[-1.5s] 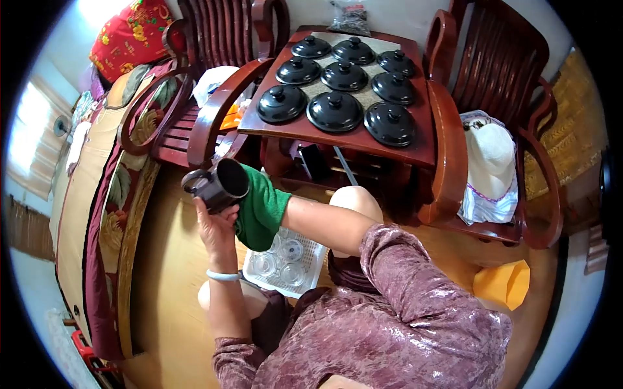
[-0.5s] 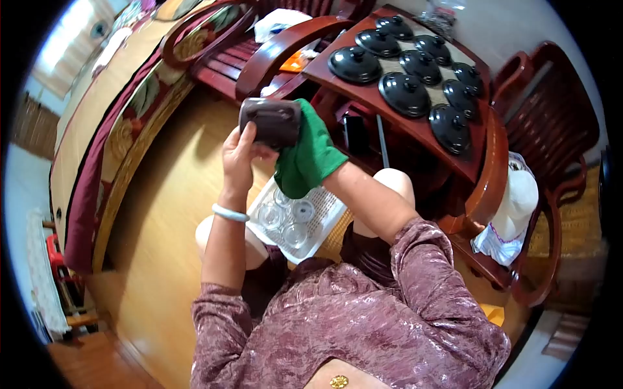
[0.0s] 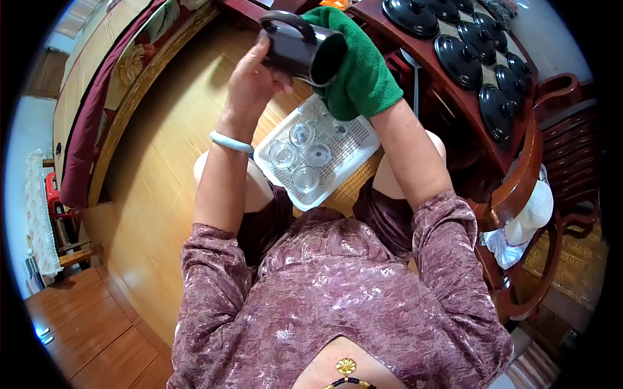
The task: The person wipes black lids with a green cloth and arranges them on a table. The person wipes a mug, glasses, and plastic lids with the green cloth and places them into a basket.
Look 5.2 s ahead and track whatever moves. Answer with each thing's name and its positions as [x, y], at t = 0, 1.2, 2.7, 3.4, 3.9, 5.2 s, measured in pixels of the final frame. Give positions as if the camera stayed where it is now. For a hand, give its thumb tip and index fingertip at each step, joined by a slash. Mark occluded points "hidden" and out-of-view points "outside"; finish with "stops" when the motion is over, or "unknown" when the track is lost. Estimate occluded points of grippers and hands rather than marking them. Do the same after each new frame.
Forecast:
dark brown mug: [304, 52] [295, 48] [328, 73] [342, 53] [321, 61] [255, 115]
green cloth: [358, 68] [352, 70] [373, 114] [376, 101] [389, 104] [382, 90]
left hand: [255, 40]/[287, 42] [271, 48]/[287, 52] [288, 68]/[308, 73] [325, 76]/[315, 71] [316, 78]/[298, 83] [265, 114]/[262, 126]
right hand: [313, 40]/[304, 27] [316, 39]/[316, 32] [319, 107]/[306, 60] [370, 42]/[340, 37] [358, 75]/[357, 84] [358, 87]/[351, 66]

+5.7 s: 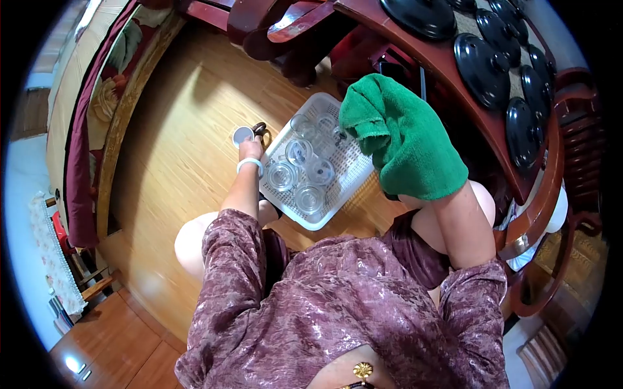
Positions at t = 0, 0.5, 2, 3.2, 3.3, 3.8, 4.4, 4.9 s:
green cloth: [403, 138] [425, 149] [363, 125] [334, 150] [334, 145] [356, 113] [357, 123] [361, 123]
clear drinking glass: [304, 127] hidden [301, 144] [258, 120] [250, 113] [276, 96] [270, 105] [343, 114]
left hand: [258, 134]/[251, 136] [287, 133]/[276, 121] [279, 117]/[277, 126] [204, 86]/[215, 104] [204, 84]/[215, 100] [249, 103]/[261, 104] [220, 86]/[252, 100] [337, 140]/[330, 141]
right hand: [372, 116]/[376, 119] [392, 110]/[386, 109] [350, 103]/[354, 91] [291, 121]/[272, 113] [289, 134]/[272, 128] [311, 80]/[315, 81] [342, 50]/[325, 54] [315, 112]/[314, 98]

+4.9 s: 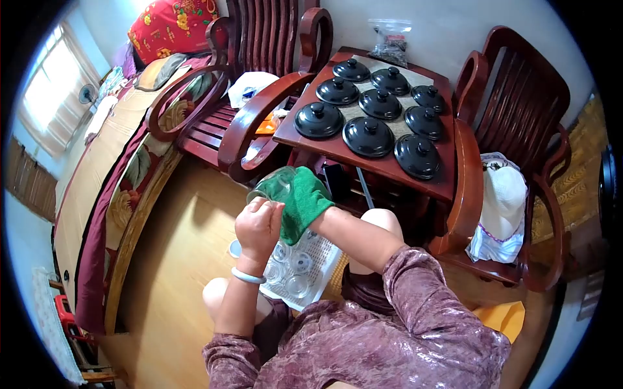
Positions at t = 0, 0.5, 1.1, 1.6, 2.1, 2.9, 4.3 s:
green cloth: [301, 202] [298, 210] [292, 221] [288, 222] [307, 198] [302, 217] [319, 200]
clear drinking glass: [274, 188] [270, 195] [268, 229] [257, 214] [259, 178] [364, 56] [383, 63]
left hand: [280, 206]/[277, 208] [281, 205]/[271, 213] [261, 218]/[260, 231] [222, 201]/[231, 207] [227, 181]/[235, 182] [364, 44]/[353, 50] [389, 42]/[375, 43]
right hand: [273, 202]/[271, 195] [270, 202]/[269, 203] [257, 210]/[253, 214] [259, 199]/[248, 203] [281, 188]/[283, 186] [291, 228]/[300, 222] [301, 212]/[312, 206]

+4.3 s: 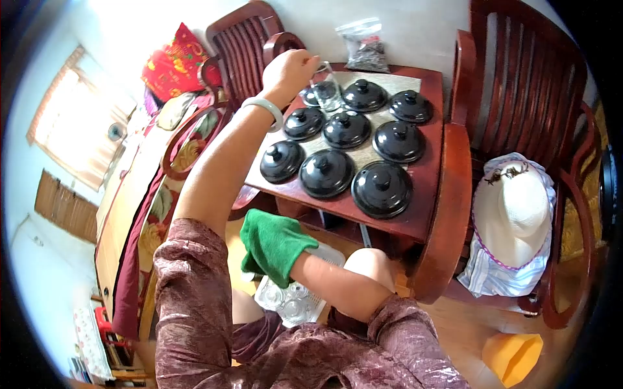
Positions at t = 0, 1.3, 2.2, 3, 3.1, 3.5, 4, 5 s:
green cloth: [274, 245] [261, 235] [286, 227] [280, 232] [278, 233] [275, 234] [253, 261] [242, 256]
clear drinking glass: hidden [293, 259] [293, 259] [288, 262] [286, 261] [276, 267] [257, 262] [211, 247]
left hand: [322, 61]/[312, 66] outside/[276, 388] [299, 277]/[293, 271] [294, 267]/[293, 271] [291, 265]/[290, 270] [261, 256]/[265, 262] [236, 252]/[242, 258] [192, 242]/[202, 248]
right hand: [256, 256]/[265, 251] [246, 237]/[250, 236] [267, 227]/[271, 221] [265, 237]/[269, 231] [264, 237]/[267, 232] [255, 237]/[257, 227] [234, 258]/[234, 250] [233, 264]/[228, 259]

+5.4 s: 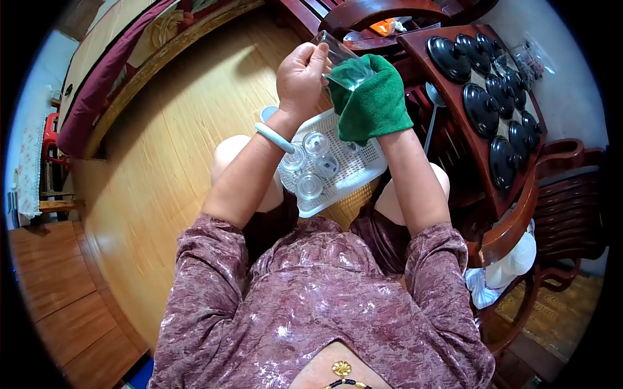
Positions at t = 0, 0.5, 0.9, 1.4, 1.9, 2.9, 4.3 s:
green cloth: [371, 100] [375, 97] [380, 99] [365, 111] [367, 119] [367, 108] [383, 98]
clear drinking glass: [343, 63] [341, 71] [341, 71] [346, 89] [341, 84] [344, 83] [355, 59]
left hand: [328, 47]/[328, 63] [302, 51]/[312, 65] [311, 49]/[318, 67] [350, 84]/[340, 97] [311, 47]/[310, 66] [350, 82]/[337, 84] [335, 68]/[341, 67]
right hand: [340, 89]/[345, 80] [351, 90]/[363, 92] [361, 67]/[363, 66] [337, 79]/[338, 72] [330, 108]/[339, 102] [359, 60]/[341, 65] [385, 61]/[374, 74]

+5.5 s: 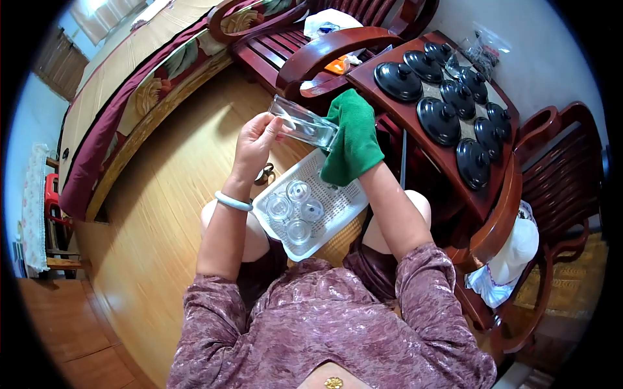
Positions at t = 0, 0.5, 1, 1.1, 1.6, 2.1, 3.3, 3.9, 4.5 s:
green cloth: [352, 138] [328, 152] [338, 158] [338, 158] [333, 161] [336, 159] [332, 156] [339, 153] [345, 152]
clear drinking glass: [305, 124] [302, 145] [308, 147] [300, 138] [295, 124] [295, 123] [294, 129] [296, 125] [398, 86]
left hand: [278, 119]/[285, 127] [304, 147]/[297, 148] [280, 128]/[284, 139] [272, 122]/[278, 134] [281, 118]/[280, 127] [297, 126]/[284, 131] [273, 114]/[277, 130] [260, 114]/[267, 127] [363, 61]/[369, 72]
right hand: [340, 102]/[335, 114] [303, 122]/[296, 119] [310, 127]/[298, 131] [309, 148]/[299, 149] [304, 143]/[304, 141] [311, 146]/[315, 142] [316, 127]/[309, 134] [333, 110]/[320, 126] [337, 167]/[338, 175]

